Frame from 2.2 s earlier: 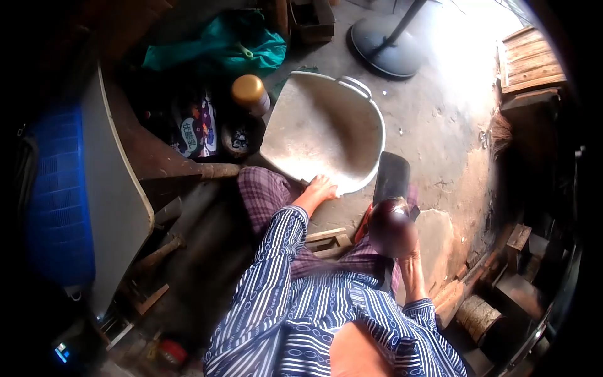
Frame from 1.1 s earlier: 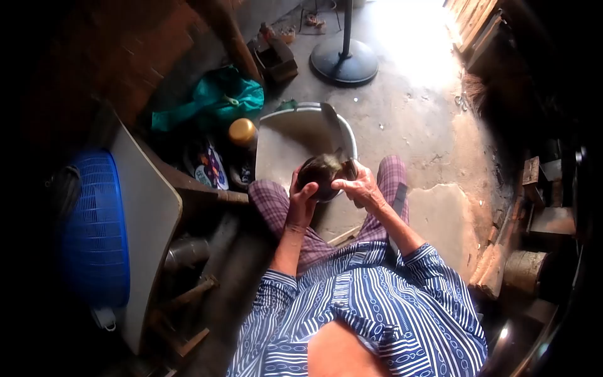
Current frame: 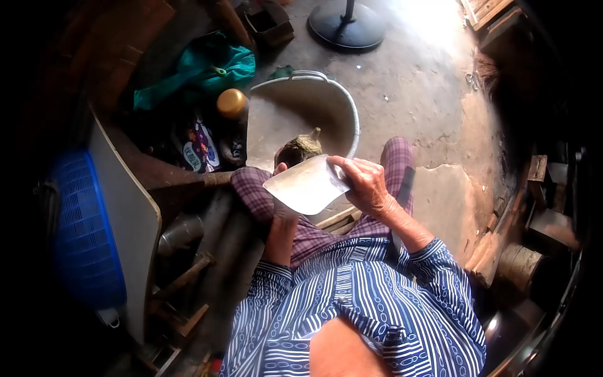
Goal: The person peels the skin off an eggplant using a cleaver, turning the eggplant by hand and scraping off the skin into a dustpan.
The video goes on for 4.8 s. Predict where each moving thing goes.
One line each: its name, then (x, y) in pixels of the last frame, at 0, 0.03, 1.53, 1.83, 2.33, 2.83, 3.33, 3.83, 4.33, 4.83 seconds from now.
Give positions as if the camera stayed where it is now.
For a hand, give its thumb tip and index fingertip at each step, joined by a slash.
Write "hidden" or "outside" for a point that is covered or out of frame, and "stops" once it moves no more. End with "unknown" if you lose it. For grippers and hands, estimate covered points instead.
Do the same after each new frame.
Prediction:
round purple eggplant: (298, 156) (298, 155) (291, 154) (286, 154) (287, 154) (286, 155) (284, 160) (290, 158) (283, 155) (290, 146)
steel cleaver: (307, 185) (308, 184) (324, 146) (324, 149) (293, 195) (289, 199) (295, 196) (297, 193) (303, 181) (289, 177)
left hand: (277, 166)/(303, 160) (277, 166)/(303, 160) (265, 151)/(284, 139) (254, 158)/(280, 142) (286, 170)/(300, 153) (313, 178)/(310, 159) (306, 183)/(277, 165) (300, 181)/(280, 166) (303, 175)/(280, 160) (309, 168)/(300, 154)
right hand: (340, 178)/(332, 158) (340, 178)/(332, 158) (342, 161)/(343, 158) (342, 159)/(335, 143) (326, 187)/(317, 162) (317, 185)/(311, 167) (323, 179)/(314, 164) (324, 177)/(319, 163) (331, 167)/(328, 153) (328, 173)/(321, 151)

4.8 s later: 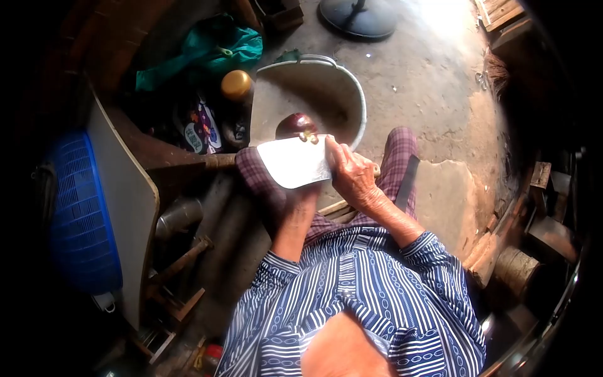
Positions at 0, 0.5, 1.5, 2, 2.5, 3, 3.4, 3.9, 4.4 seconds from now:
steel cleaver: (295, 161) (285, 149) (292, 151) (292, 157) (311, 152) (294, 160) (294, 161) (300, 157) (292, 157)
left hand: (316, 152)/(308, 138) (326, 151)/(314, 132) (316, 151)/(309, 131) (322, 146)/(315, 136) (295, 146)/(298, 133) (319, 146)/(313, 132) (315, 149)/(312, 138) (286, 152)/(300, 138) (321, 153)/(310, 137)
right hand: (336, 159)/(330, 136) (325, 163)/(319, 128) (334, 158)/(324, 125) (334, 159)/(326, 130) (349, 155)/(343, 127) (336, 159)/(328, 129) (338, 157)/(327, 130) (342, 154)/(333, 126) (335, 156)/(326, 125)

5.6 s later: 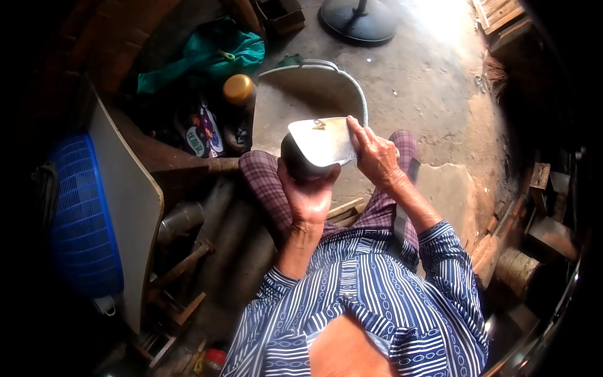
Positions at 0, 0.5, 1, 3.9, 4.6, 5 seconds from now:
round purple eggplant: (300, 160) (299, 134) (295, 131) (299, 166) (297, 150) (299, 149)
steel cleaver: (322, 140) (297, 170) (301, 160) (315, 144) (304, 185) (305, 185)
left hand: (284, 158)/(305, 140) (318, 159)/(312, 143) (284, 159)/(297, 143) (268, 166)/(297, 151) (285, 180)/(279, 164) (298, 182)/(282, 166)
right hand: (355, 141)/(349, 117) (333, 160)/(326, 135) (342, 155)/(331, 127) (346, 145)/(333, 130) (333, 167)/(325, 144) (335, 166)/(327, 142)

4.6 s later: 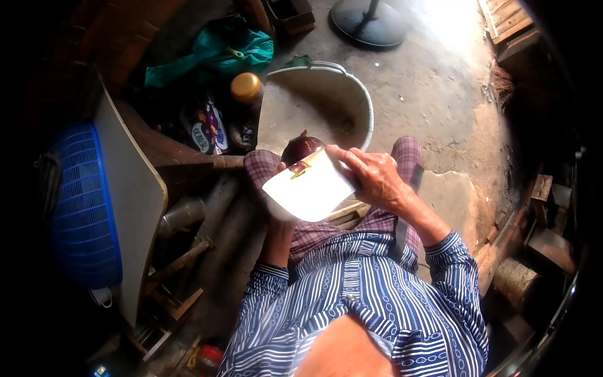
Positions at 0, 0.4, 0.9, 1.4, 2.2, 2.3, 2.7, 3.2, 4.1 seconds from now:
round purple eggplant: (302, 152) (304, 150) (306, 150) (304, 148) (304, 154) (304, 151) (306, 154) (319, 183) (319, 188)
steel cleaver: (309, 187) (310, 186) (311, 189) (319, 173) (317, 190) (319, 178) (321, 191) (330, 159) (331, 164)
left hand: (290, 180)/(284, 165) (302, 183)/(287, 167) (300, 183)/(285, 164) (282, 167)/(304, 150) (272, 166)/(308, 160) (277, 169)/(311, 155) (283, 171)/(311, 157) (296, 185)/(315, 152) (299, 186)/(312, 153)
right hand: (339, 170)/(332, 147) (341, 169)/(335, 145) (341, 170)/(336, 147) (351, 163)/(341, 141) (351, 176)/(336, 150) (354, 170)/(339, 146) (351, 176)/(336, 150) (359, 162)/(345, 142) (358, 165)/(348, 142)

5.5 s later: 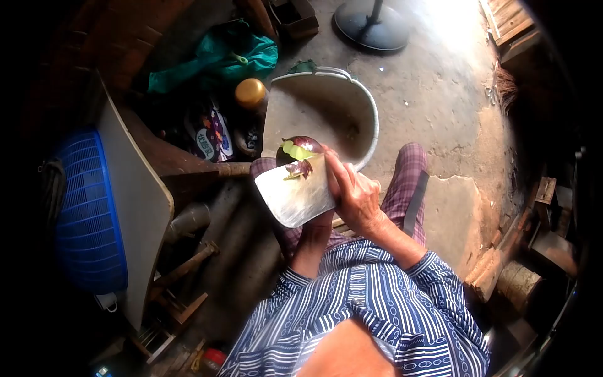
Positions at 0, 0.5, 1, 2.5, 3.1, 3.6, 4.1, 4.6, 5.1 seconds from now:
round purple eggplant: (300, 151) (295, 156) (293, 173) (297, 164) (302, 163) (302, 182) (311, 190) (310, 176) (329, 187)
steel cleaver: (297, 190) (292, 194) (314, 160) (302, 199) (309, 196) (329, 162) (329, 160) (323, 209) (339, 155)
left hand: (297, 173)/(307, 152) (280, 181)/(289, 159) (273, 182)/(286, 154) (278, 203)/(278, 172) (280, 187)/(288, 173) (276, 186)/(294, 166) (284, 190)/(309, 165) (287, 192)/(308, 167) (314, 203)/(324, 161)
right hand: (336, 184)/(333, 150) (331, 178)/(323, 154) (344, 167)/(334, 149) (336, 184)/(327, 161) (346, 183)/(332, 161) (362, 172)/(349, 156) (363, 171)/(351, 155) (352, 192)/(340, 168) (346, 171)/(341, 161)

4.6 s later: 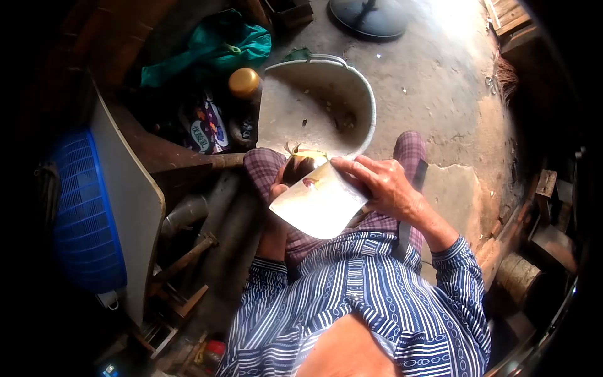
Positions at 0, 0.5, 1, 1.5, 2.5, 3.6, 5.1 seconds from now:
round purple eggplant: (304, 167) (324, 178) (334, 163) (304, 148) (305, 167) (300, 151) (307, 172)
steel cleaver: (318, 202) (334, 145) (344, 106) (309, 185) (326, 149) (296, 186) (320, 151)
left hand: (280, 185)/(302, 157) (309, 195)/(319, 151) (327, 177)/(325, 143) (287, 172)/(301, 155) (290, 172)/(300, 152) (301, 176)/(294, 164) (308, 182)/(299, 154)
right hand: (348, 183)/(335, 159) (343, 161)/(337, 150) (355, 145)/(348, 128) (344, 173)/(337, 151) (355, 157)/(345, 140) (332, 173)/(323, 153) (354, 157)/(344, 144)

